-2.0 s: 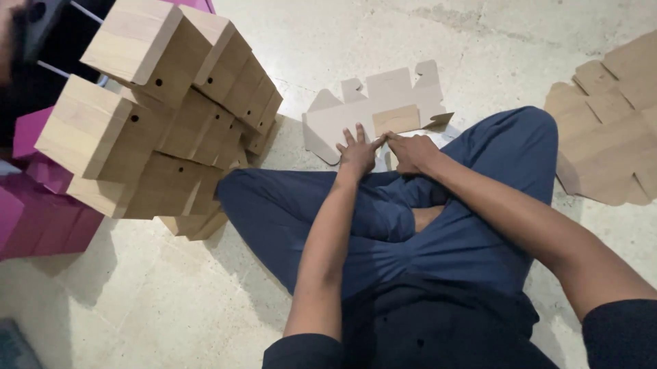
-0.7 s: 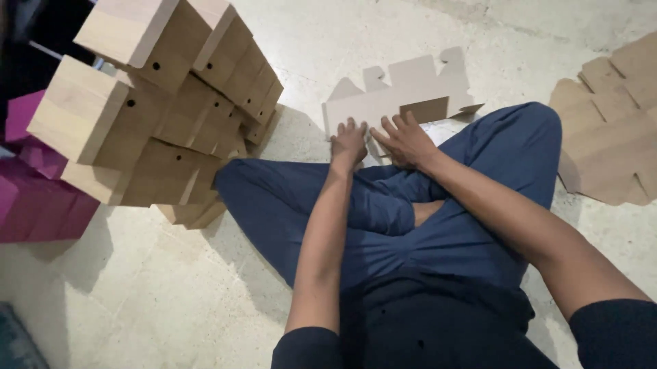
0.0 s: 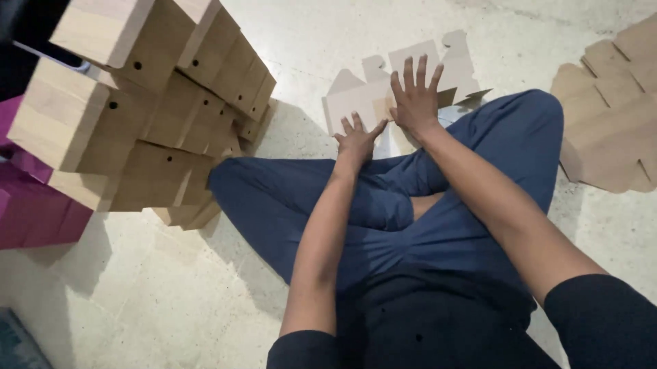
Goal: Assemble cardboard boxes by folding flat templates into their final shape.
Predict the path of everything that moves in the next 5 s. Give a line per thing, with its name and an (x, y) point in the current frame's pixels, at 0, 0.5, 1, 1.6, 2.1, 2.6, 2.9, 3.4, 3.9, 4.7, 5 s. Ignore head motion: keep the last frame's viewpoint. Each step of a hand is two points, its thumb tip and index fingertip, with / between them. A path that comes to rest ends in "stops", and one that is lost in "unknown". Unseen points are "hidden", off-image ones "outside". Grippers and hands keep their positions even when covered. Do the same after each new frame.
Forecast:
small cardboard box template: (395, 96) (401, 90) (400, 92) (408, 73) (408, 74) (380, 75) (375, 75) (365, 71) stops
left hand: (364, 140)/(384, 118) (369, 138)/(386, 121) (370, 143)/(382, 125) (360, 140)/(368, 123) (385, 150)/(396, 130) (390, 140)/(399, 128) (392, 128)/(404, 111) (400, 105)/(399, 98) (385, 110)/(398, 94) (385, 138)/(379, 117) (384, 133)/(375, 114)
right hand: (393, 110)/(393, 71) (397, 150)/(392, 130) (399, 142)/(400, 122) (408, 131)/(414, 111) (418, 117)/(429, 104) (402, 126)/(406, 125) (401, 131)/(402, 113) (394, 126)/(401, 118) (397, 135)/(405, 128) (400, 134)/(396, 116) (397, 129)/(408, 115)

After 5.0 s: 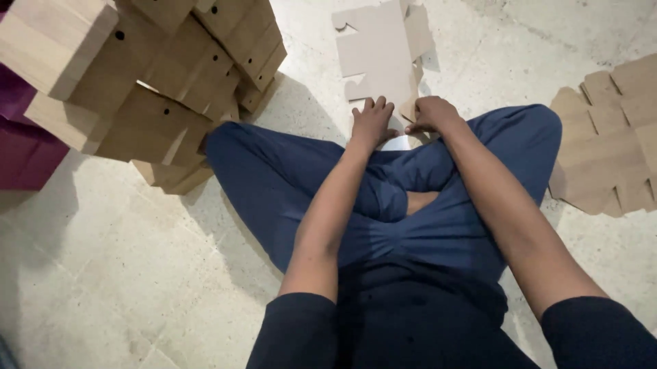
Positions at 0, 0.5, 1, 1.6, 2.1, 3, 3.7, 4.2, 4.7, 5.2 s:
small cardboard box template: (385, 68) (389, 71) (396, 73) (397, 92) (388, 97) (377, 105) (377, 108) (395, 107) (396, 103) (402, 106)
left hand: (395, 134)/(390, 113) (385, 138)/(387, 118) (375, 134)/(383, 108) (383, 137)/(403, 113) (380, 123)/(394, 96) (393, 133)/(412, 122) (388, 137)/(406, 125) (371, 132)/(381, 114) (369, 134)/(382, 111) (383, 141)/(411, 114)
right hand: (406, 132)/(419, 120) (423, 137)/(428, 123) (440, 132)/(432, 116) (457, 92)/(465, 66) (433, 133)/(417, 97) (423, 117)/(430, 107) (441, 109)/(443, 110) (419, 143)/(403, 118) (407, 148)/(389, 113) (413, 111)/(419, 82)

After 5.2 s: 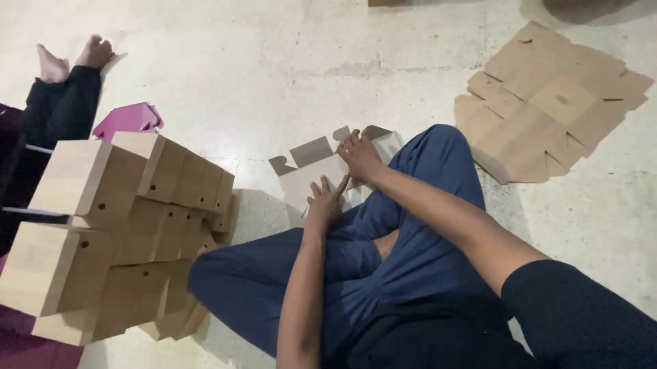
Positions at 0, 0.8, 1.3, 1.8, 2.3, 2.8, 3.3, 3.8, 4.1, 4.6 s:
small cardboard box template: (337, 171) (337, 165) (348, 158) (350, 159) (354, 155) (349, 154) (352, 154) (348, 154) (350, 155) (348, 150)
left hand: (335, 206)/(346, 174) (332, 196)/(336, 171) (326, 205)/(326, 178) (319, 202)/(316, 173) (319, 201)/(317, 170) (317, 208)/(313, 173) (323, 203)/(319, 170) (330, 201)/(319, 168) (324, 200)/(318, 169) (324, 205)/(335, 175)
right hand: (348, 170)/(341, 148) (351, 191)/(346, 181) (359, 181)/(344, 161) (354, 207)/(327, 183) (356, 204)/(323, 189) (350, 206)/(326, 182) (357, 199)/(333, 200) (347, 210)/(339, 206) (334, 198)/(333, 193) (340, 164)/(338, 142)

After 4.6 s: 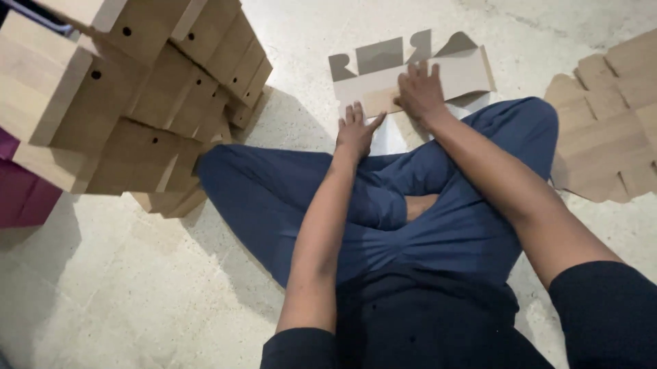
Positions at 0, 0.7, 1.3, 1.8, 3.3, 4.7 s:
small cardboard box template: (411, 87) (414, 89) (394, 70) (376, 67) (381, 69) (349, 105)
left hand: (361, 138)/(384, 111) (370, 137)/(382, 118) (375, 154)/(392, 122) (378, 137)/(395, 119) (377, 115)/(394, 84) (371, 104)/(370, 104)
right hand: (395, 100)/(403, 74) (406, 142)/(407, 122) (406, 112)/(413, 95) (422, 110)/(431, 105) (410, 131)/(410, 131) (403, 141)/(393, 106)

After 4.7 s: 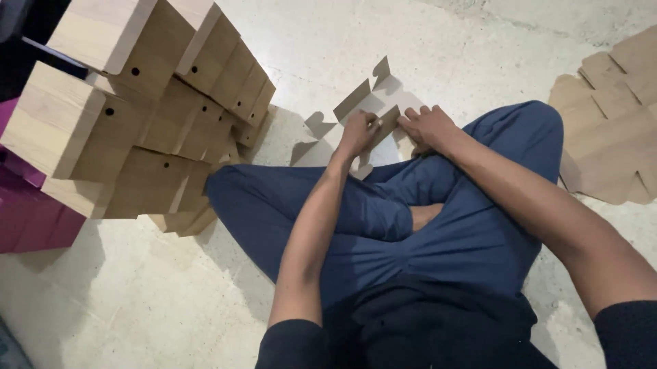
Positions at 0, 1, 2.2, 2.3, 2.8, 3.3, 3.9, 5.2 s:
small cardboard box template: (359, 123) (347, 120) (348, 117) (347, 116) (349, 129) (359, 130) (352, 130) (349, 120)
left hand: (381, 121)/(379, 122) (376, 125)/(380, 120) (373, 121)/(380, 113) (374, 122)/(381, 114) (385, 134)/(392, 120) (390, 137)/(402, 133) (383, 133)/(394, 128) (373, 135)/(375, 130)
right hand: (415, 155)/(403, 121) (402, 117)/(404, 117) (395, 115)/(399, 116) (395, 115)/(396, 116) (381, 157)/(383, 141) outside outside (407, 130)/(405, 128)

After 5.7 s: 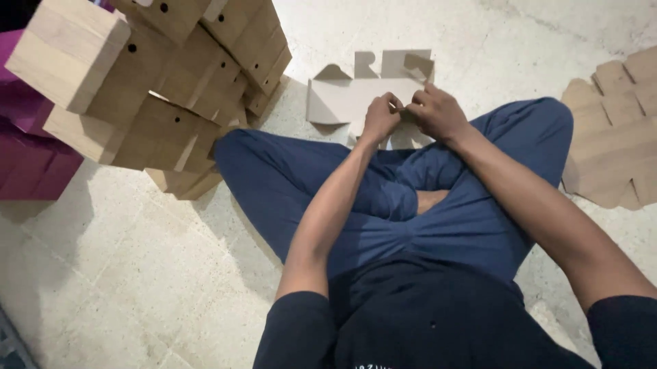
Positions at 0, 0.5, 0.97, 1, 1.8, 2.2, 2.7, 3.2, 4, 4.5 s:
small cardboard box template: (370, 92) (403, 82) (414, 76) (411, 74) (435, 71) (436, 71) (445, 78) (423, 74) (417, 72) (396, 87)
left hand: (396, 116)/(398, 108) (395, 115)/(402, 113) (410, 123)/(410, 106) (413, 127)/(411, 110) (380, 109)/(388, 100) (384, 102)/(390, 98) (396, 101)/(393, 96) (395, 95)/(404, 78) (375, 99)/(384, 95) (385, 106)/(392, 89)
right hand: (409, 112)/(416, 111) (471, 84)/(461, 45) (438, 127)/(429, 111) (435, 125)/(429, 112) (419, 107)/(416, 106) (417, 103)/(418, 101) (416, 100)/(414, 98) (436, 96)/(434, 101) (442, 109)/(436, 101) (438, 93)/(438, 102)

